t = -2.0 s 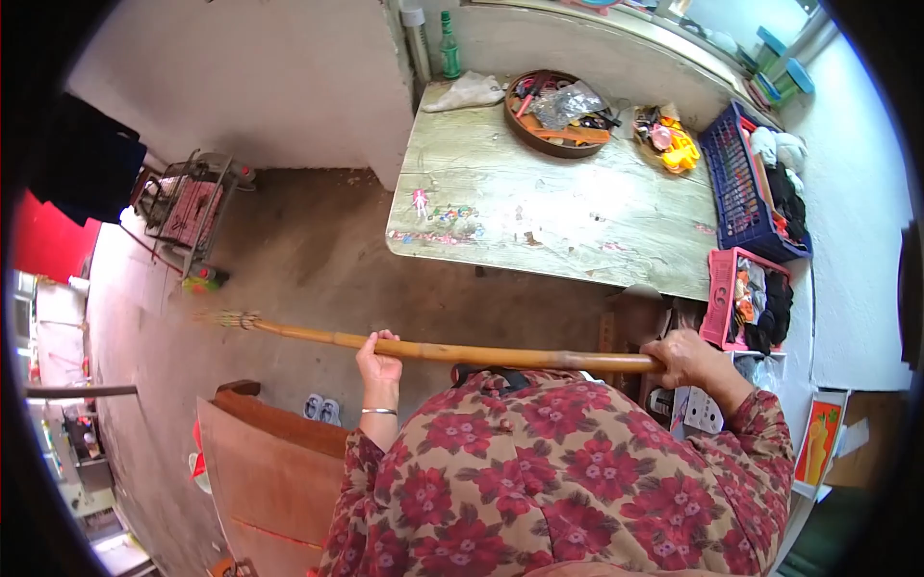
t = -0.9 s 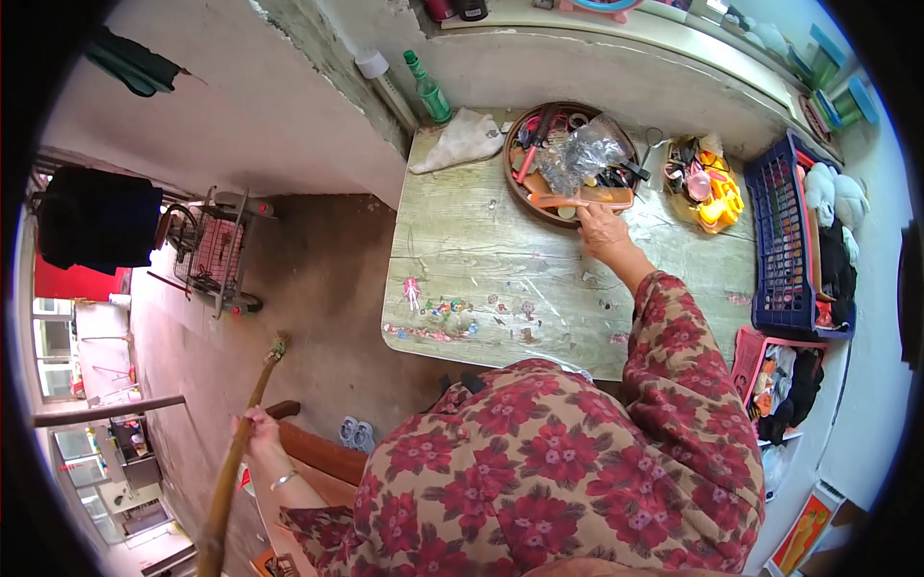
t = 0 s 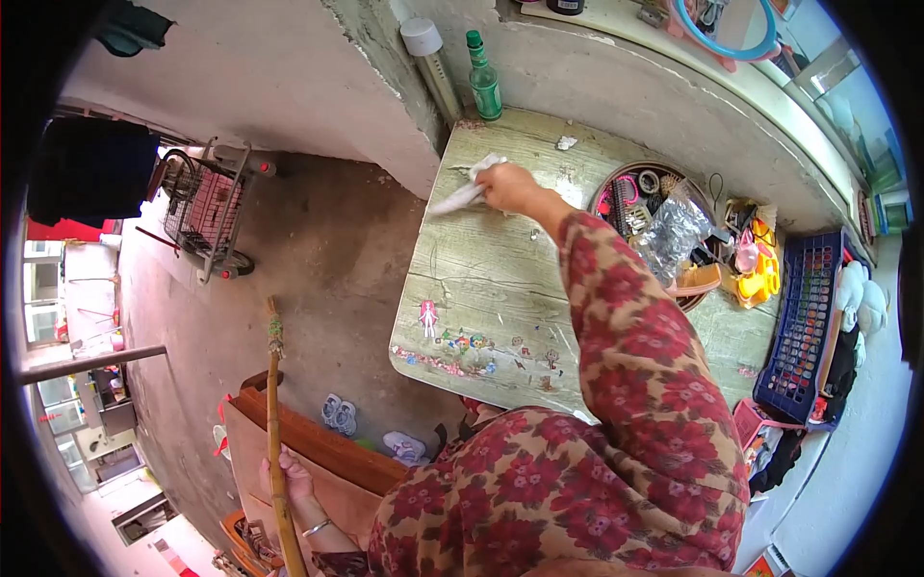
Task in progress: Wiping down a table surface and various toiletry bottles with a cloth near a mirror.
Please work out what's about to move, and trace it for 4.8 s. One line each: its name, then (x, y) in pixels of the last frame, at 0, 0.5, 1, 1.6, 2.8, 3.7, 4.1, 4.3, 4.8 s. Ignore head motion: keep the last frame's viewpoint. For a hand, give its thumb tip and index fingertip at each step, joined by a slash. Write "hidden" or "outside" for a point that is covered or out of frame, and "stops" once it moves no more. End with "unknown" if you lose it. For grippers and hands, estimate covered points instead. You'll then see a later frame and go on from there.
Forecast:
long bamboo stick: (274, 440) (275, 439) (275, 439) (267, 442) (256, 448) (259, 434) stops
white cloth: (468, 189) (502, 144) (498, 134) (534, 199) (582, 344) stops
left hand: (265, 456)/(281, 442) (266, 452)/(284, 438) (266, 452)/(286, 440) (258, 460)/(278, 447) (243, 481)/(263, 469) (242, 467)/(261, 456) stops
right hand: (491, 189)/(485, 183) (509, 164)/(518, 158) (491, 154)/(497, 148) (540, 218)/(541, 199) (616, 356)/(623, 341) (647, 310)/(649, 305) (699, 273)/(698, 255) (711, 299)/(710, 279) (657, 352)/(658, 319)

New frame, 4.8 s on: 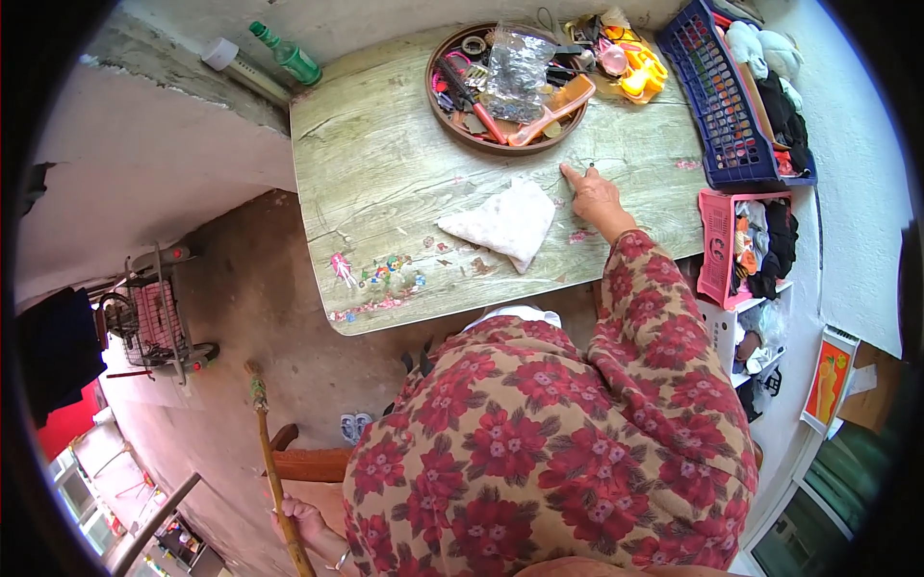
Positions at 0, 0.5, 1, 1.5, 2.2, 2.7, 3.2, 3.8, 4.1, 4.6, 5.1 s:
long bamboo stick: (271, 473) (273, 473) (273, 474) (276, 474) (276, 482) (280, 484) (276, 494) (280, 500) (274, 489) (262, 471) (254, 450)
round brown tray of combs and clutter: (505, 88) (505, 88) (505, 88) (505, 88) (505, 88) (505, 88) (505, 88) (505, 93) (526, 117) (550, 155) (550, 155)
white cloth: (507, 222) (497, 222) (592, 184) (586, 207) (590, 216) (338, 301) (530, 156) (446, 137) (495, 190) (464, 137) (377, 131)
left hand: (271, 510)/(282, 489) (272, 510)/(283, 489) (272, 509)/(283, 488) (273, 509)/(285, 488) (274, 511)/(287, 491) (280, 518)/(290, 497) (280, 523)/(289, 500) (297, 531)/(305, 509) (291, 525)/(302, 502) (273, 510)/(284, 489) (271, 497)/(284, 476)
right hand: (585, 192)/(567, 163) (511, 236)/(506, 206) (608, 197)/(607, 183) (594, 162)/(597, 159) (601, 233)/(597, 208) (372, 297)/(368, 278) (531, 197)/(532, 188) (464, 147)/(456, 118) (531, 193)/(508, 159) (492, 128)/(488, 109) (395, 109)/(391, 105)

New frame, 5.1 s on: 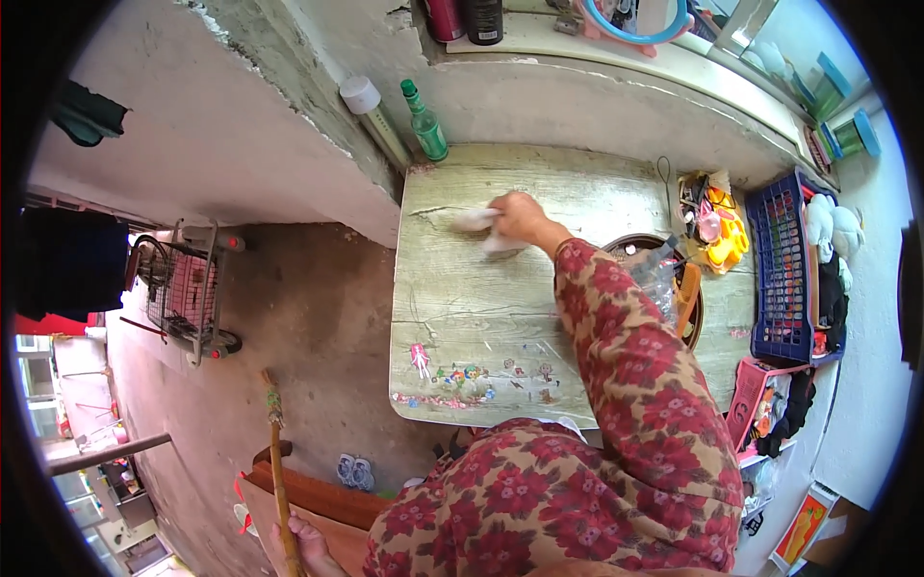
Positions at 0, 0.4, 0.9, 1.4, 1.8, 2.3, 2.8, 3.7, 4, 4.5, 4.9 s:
long bamboo stick: (279, 483) (272, 482) (277, 504) (206, 488) (477, 325) (700, 173) stops
white cloth: (484, 226) (524, 96) (390, 329) (416, 383) (663, 379) (842, 242) (832, 187) (828, 177) stops
left hand: (271, 520)/(290, 506) (274, 522)/(291, 509) (269, 523)/(286, 509) (225, 362)/(227, 357) (385, 318)/(393, 317) (370, 287)/(360, 279) (805, 101)/(795, 86) (801, 137)/(804, 133) (805, 135)/(803, 132) (801, 119)/(794, 117) (797, 142)/(801, 131)
right hand: (511, 217)/(507, 209) (540, 115)/(535, 103) (418, 328)/(412, 324) (448, 390)/(431, 374) (683, 387)/(678, 371) (841, 250)/(837, 238) (835, 180)/(835, 182) (824, 182)/(825, 168) stops

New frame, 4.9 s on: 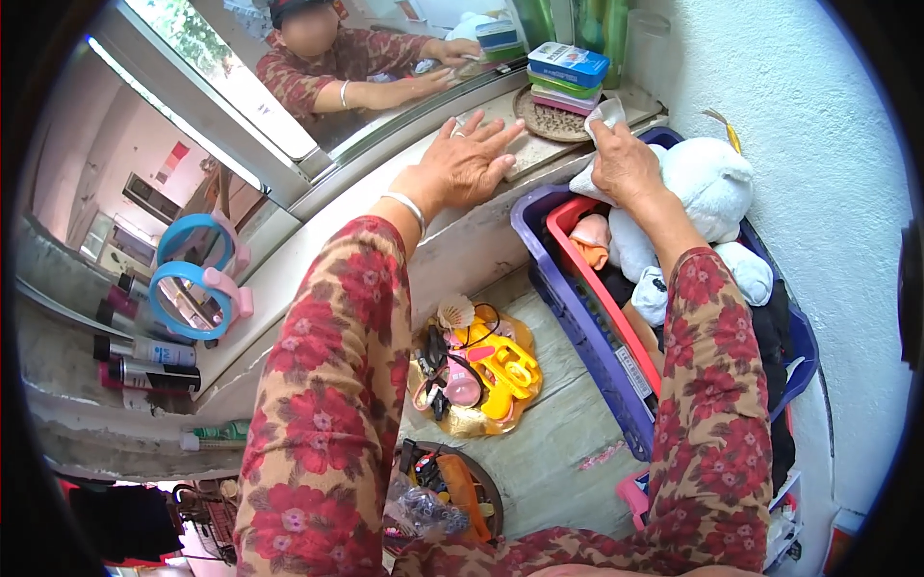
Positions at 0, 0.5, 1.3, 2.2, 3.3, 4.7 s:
white cloth: (599, 137) (597, 139) (609, 116) (586, 107) (618, 141) (618, 141)
round woven coaster: (556, 117) (556, 117) (556, 120) (482, 135) (461, 170) (437, 181)
blue and green plastic boxes: (567, 68) (567, 68) (567, 68) (567, 68) (543, 72) (587, 261)
flat pink plastic boxes: (564, 100) (564, 100) (564, 100) (485, 110) (457, 152) (419, 179)
left hand: (508, 156)/(516, 122) (480, 105)/(486, 93) (536, 105)/(524, 111) (432, 145)/(434, 146) (471, 171)/(441, 125) (437, 185)/(399, 148)
right hand: (606, 148)/(597, 122) (603, 147)/(592, 120) (626, 107)/(629, 93) (598, 111)/(602, 96) (538, 69)/(559, 24) (590, 262)/(603, 230)

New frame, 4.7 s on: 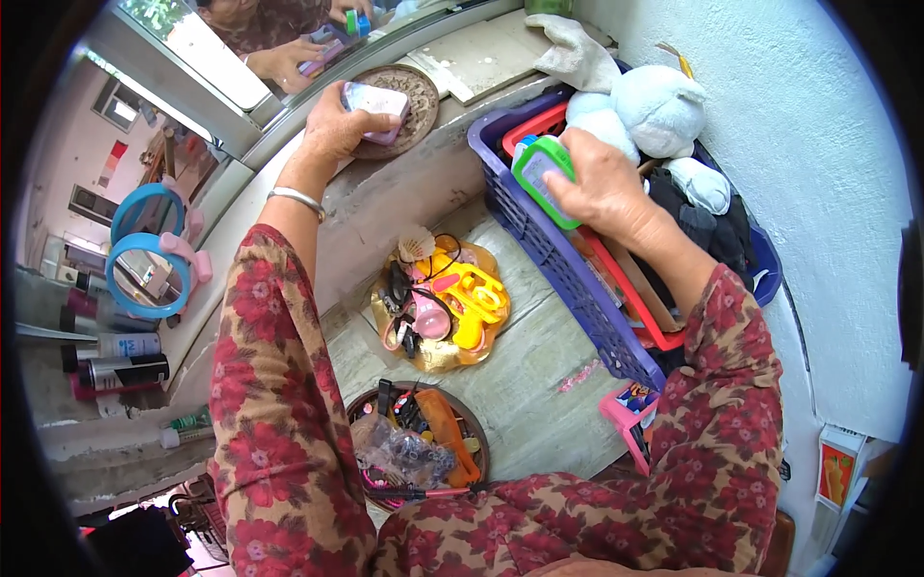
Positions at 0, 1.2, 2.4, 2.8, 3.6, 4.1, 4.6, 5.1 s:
white cloth: (575, 55) (553, 27) (380, 95) (531, 30) (298, 234) (336, 134) stops
round woven coaster: (394, 111) (456, 248) (380, 351) (371, 376) (381, 423) (343, 425) (337, 394) (446, 116)
blue and green plastic boxes: (549, 179) (414, 245) (324, 380) (322, 401) (332, 451) (335, 428) (335, 341) (463, 57)
flat pink plastic boxes: (375, 111) (463, 253) (383, 373) (374, 396) (391, 437) (381, 412) (359, 388) (435, 113)
left hand: (395, 115)/(352, 86) (374, 252)/(405, 221) (281, 387)/(325, 321) (280, 415)/(323, 349) (290, 462)/(323, 394) (311, 438)/(334, 381) (290, 347)/(305, 303) (320, 334)/(325, 296)
right hand: (554, 176)/(564, 147) (556, 45)/(565, 7) (379, 116)/(366, 112) (486, 54)/(494, 35) (310, 212)/(297, 204) (380, 332)/(383, 319) (397, 299)/(380, 292) (528, 71)/(518, 55)

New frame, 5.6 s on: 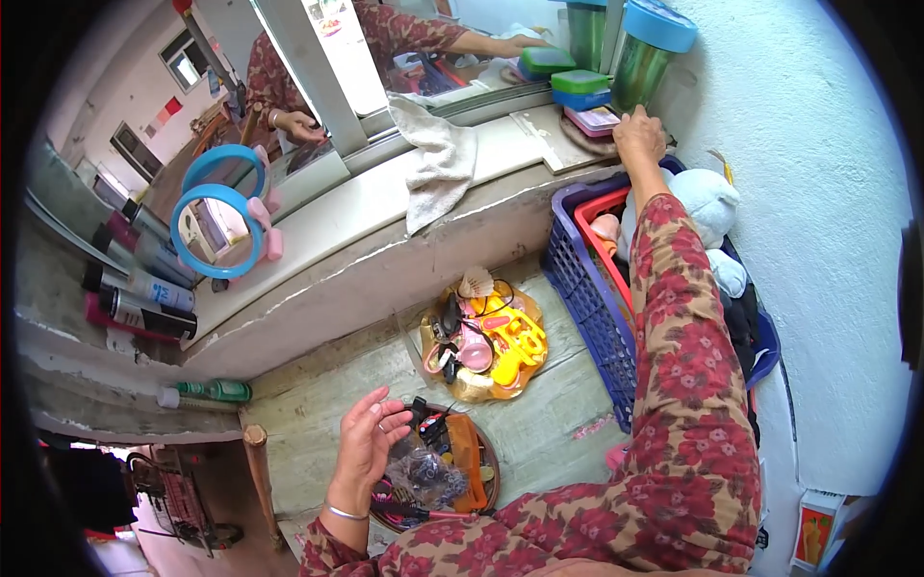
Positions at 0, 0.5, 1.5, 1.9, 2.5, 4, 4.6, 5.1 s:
white cloth: (437, 164) (437, 164) (437, 164) (437, 164) (437, 164) (399, 159) (370, 189) (305, 275)
blue and green plastic boxes: (582, 89) (586, 83) (616, 81) (593, 91) (616, 98) (611, 107) stops
round blue mirror with pink stand: (218, 231) (218, 231) (218, 231) (218, 231) (218, 231) (226, 228) (212, 181) (377, 115)
left hand: (378, 402)/(387, 387) (387, 413)/(396, 398) (397, 420)/(407, 409) (390, 427)/(399, 416) (404, 424)/(413, 411) (213, 241)/(219, 237) (189, 206)/(202, 201) (352, 132)/(357, 133)
right hand: (627, 115)/(643, 112) (595, 139)/(615, 98) (619, 64)/(626, 59) (579, 101)/(593, 75) (594, 138)/(578, 103) (423, 176)/(415, 159) (383, 201)/(384, 196) (327, 272)/(308, 251)

